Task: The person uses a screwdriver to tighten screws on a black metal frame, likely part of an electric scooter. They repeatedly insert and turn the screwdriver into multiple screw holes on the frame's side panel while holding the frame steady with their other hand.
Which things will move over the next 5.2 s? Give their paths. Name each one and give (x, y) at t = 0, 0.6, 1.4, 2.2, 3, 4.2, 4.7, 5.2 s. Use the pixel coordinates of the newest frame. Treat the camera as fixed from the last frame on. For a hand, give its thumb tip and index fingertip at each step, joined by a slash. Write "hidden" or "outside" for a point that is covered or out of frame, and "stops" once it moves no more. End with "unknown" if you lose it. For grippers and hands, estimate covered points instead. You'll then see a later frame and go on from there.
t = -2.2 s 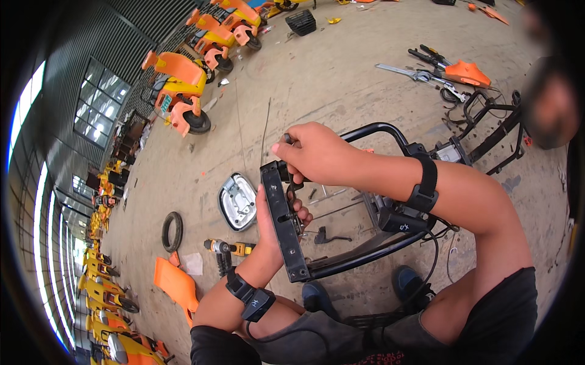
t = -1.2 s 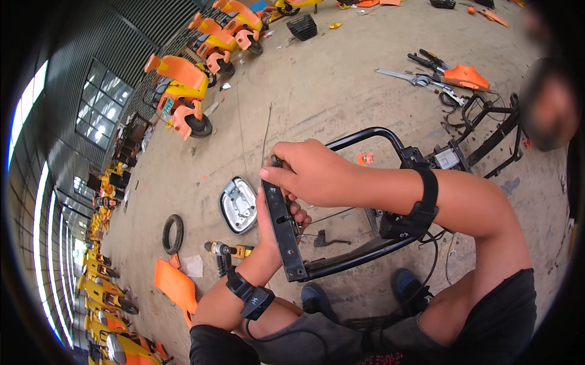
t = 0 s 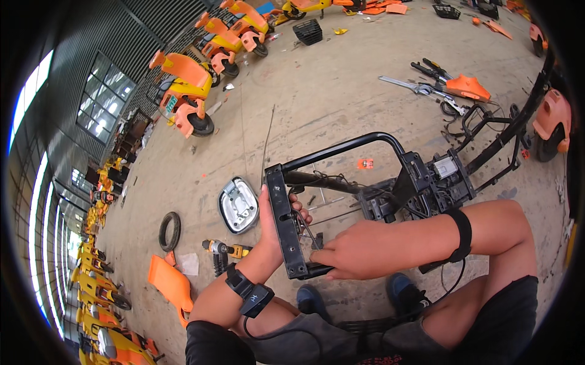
thin dark metal hand tool: (310, 235) (316, 195) (300, 176) (287, 179) (305, 232) (321, 226) (305, 203) (296, 180)
right hand: (331, 278)/(329, 258) (309, 206)/(315, 206) (299, 141)/(298, 151) (279, 162)/(277, 158) (324, 268)/(326, 257) (347, 265)/(356, 252) (317, 206)/(332, 212) (288, 142)/(288, 157)

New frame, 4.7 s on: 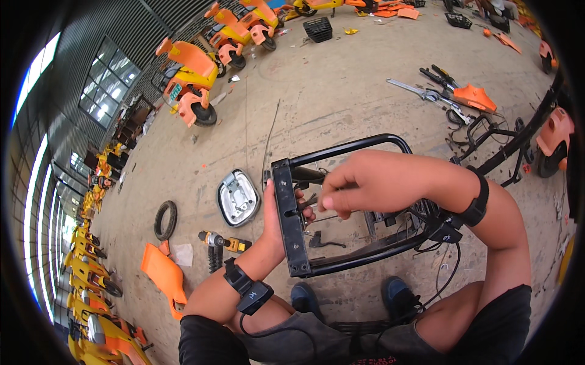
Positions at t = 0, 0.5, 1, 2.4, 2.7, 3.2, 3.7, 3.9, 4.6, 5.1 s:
thin dark metal hand tool: (314, 200) (304, 176) (300, 174) (293, 178) (299, 197) (311, 231) (314, 236) (316, 238) (318, 233) (321, 207)
right hand: (326, 205)/(339, 211) (298, 137)/(296, 152) (297, 133)/(293, 146) (281, 140)/(290, 160) (291, 191)/(295, 191) (322, 263)/(325, 253) (328, 273)/(336, 265) (328, 277)/(336, 267) (329, 270)/(340, 254) (332, 222)/(343, 220)

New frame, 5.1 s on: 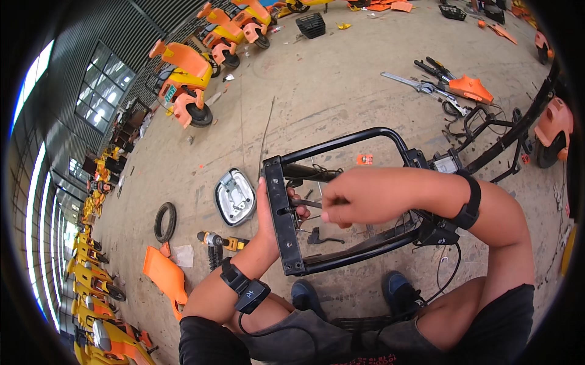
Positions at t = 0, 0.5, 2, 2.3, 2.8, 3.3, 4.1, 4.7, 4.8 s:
thin dark metal hand tool: (314, 204) (298, 170) (293, 172) (289, 169) (290, 167) (289, 165) (289, 184) (298, 226) (298, 230)
right hand: (326, 219)/(337, 217) (294, 140)/(295, 153) (286, 129)/(289, 146) (280, 130)/(282, 146) (283, 135)/(297, 147) (280, 138)/(295, 142) (279, 169)/(288, 160) (316, 260)/(308, 236) (320, 265)/(309, 241)

